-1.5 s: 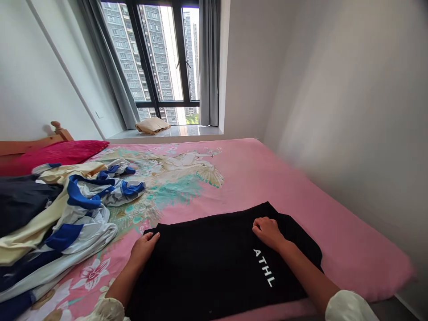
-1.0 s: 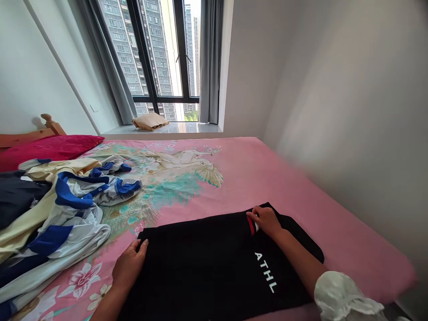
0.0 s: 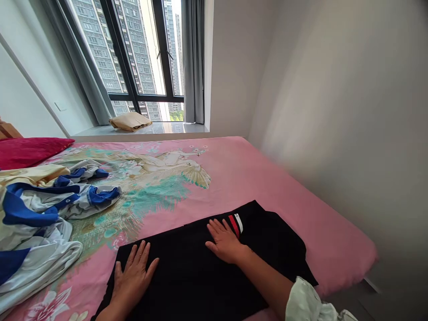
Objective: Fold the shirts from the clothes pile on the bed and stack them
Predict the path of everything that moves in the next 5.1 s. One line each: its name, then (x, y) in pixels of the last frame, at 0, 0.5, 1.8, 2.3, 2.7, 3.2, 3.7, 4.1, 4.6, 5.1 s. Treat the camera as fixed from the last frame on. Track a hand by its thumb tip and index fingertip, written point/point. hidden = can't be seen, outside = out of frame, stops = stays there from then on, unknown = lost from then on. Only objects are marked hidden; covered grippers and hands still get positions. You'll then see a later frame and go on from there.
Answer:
black shirt with ATHL print: (204, 266) (204, 266) (204, 266) (204, 266) (204, 266) (209, 260) (215, 264) (208, 270) stops
left hand: (155, 258)/(149, 243) (158, 261)/(149, 244) outside unknown
right hand: (208, 240)/(208, 224) (220, 225)/(228, 211) (193, 283)/(199, 252) (304, 274)/(298, 260) (304, 269)/(298, 254) (306, 264)/(301, 261) (308, 279)/(299, 276) (285, 287)/(281, 264) (268, 284)/(261, 257) (236, 279)/(227, 256)

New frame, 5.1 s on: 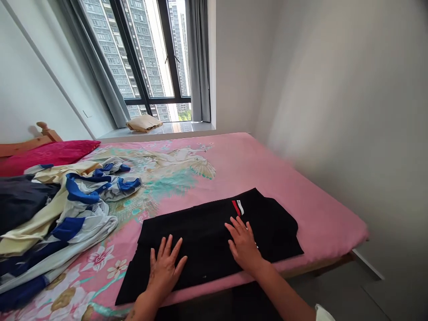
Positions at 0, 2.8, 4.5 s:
left hand: (182, 254)/(181, 238) (134, 244)/(152, 230) (147, 237)/(152, 225)
right hand: (232, 240)/(226, 225) (155, 239)/(157, 227) (166, 213)/(159, 213)

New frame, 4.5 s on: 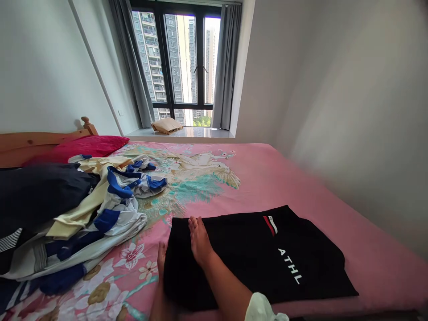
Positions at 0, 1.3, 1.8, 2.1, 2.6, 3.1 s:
black shirt with ATHL print: (249, 259) hidden hidden (292, 240) stops

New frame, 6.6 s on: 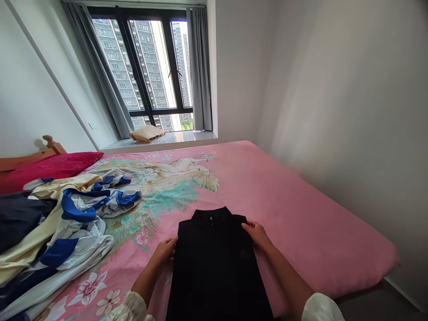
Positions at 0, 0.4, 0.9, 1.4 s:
black shirt with ATHL print: (215, 266) (215, 258) stops
left hand: (183, 235)/(182, 241) (187, 224)/(185, 225) (187, 220)/(185, 220) (188, 220)/(186, 222)
right hand: (243, 223)/(243, 223) (243, 216)/(243, 219) (239, 215)/(240, 216) (239, 214)/(241, 218)

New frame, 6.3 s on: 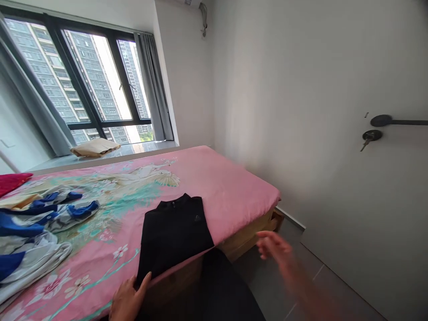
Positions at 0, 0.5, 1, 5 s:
black shirt with ATHL print: (175, 233) (176, 235) (177, 235) (236, 194)
left hand: (144, 291)/(147, 276) (144, 272)/(138, 289) (144, 239)/(144, 252) (226, 190)/(224, 192)
right hand: (268, 238)/(262, 236) (209, 248)/(209, 244) (201, 224)/(201, 225) (269, 174)/(263, 179)

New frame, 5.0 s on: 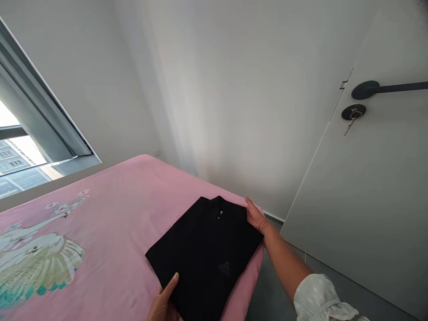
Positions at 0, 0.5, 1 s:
right hand: (246, 197)/(239, 206) (250, 234)/(257, 237) (258, 228)/(261, 228)

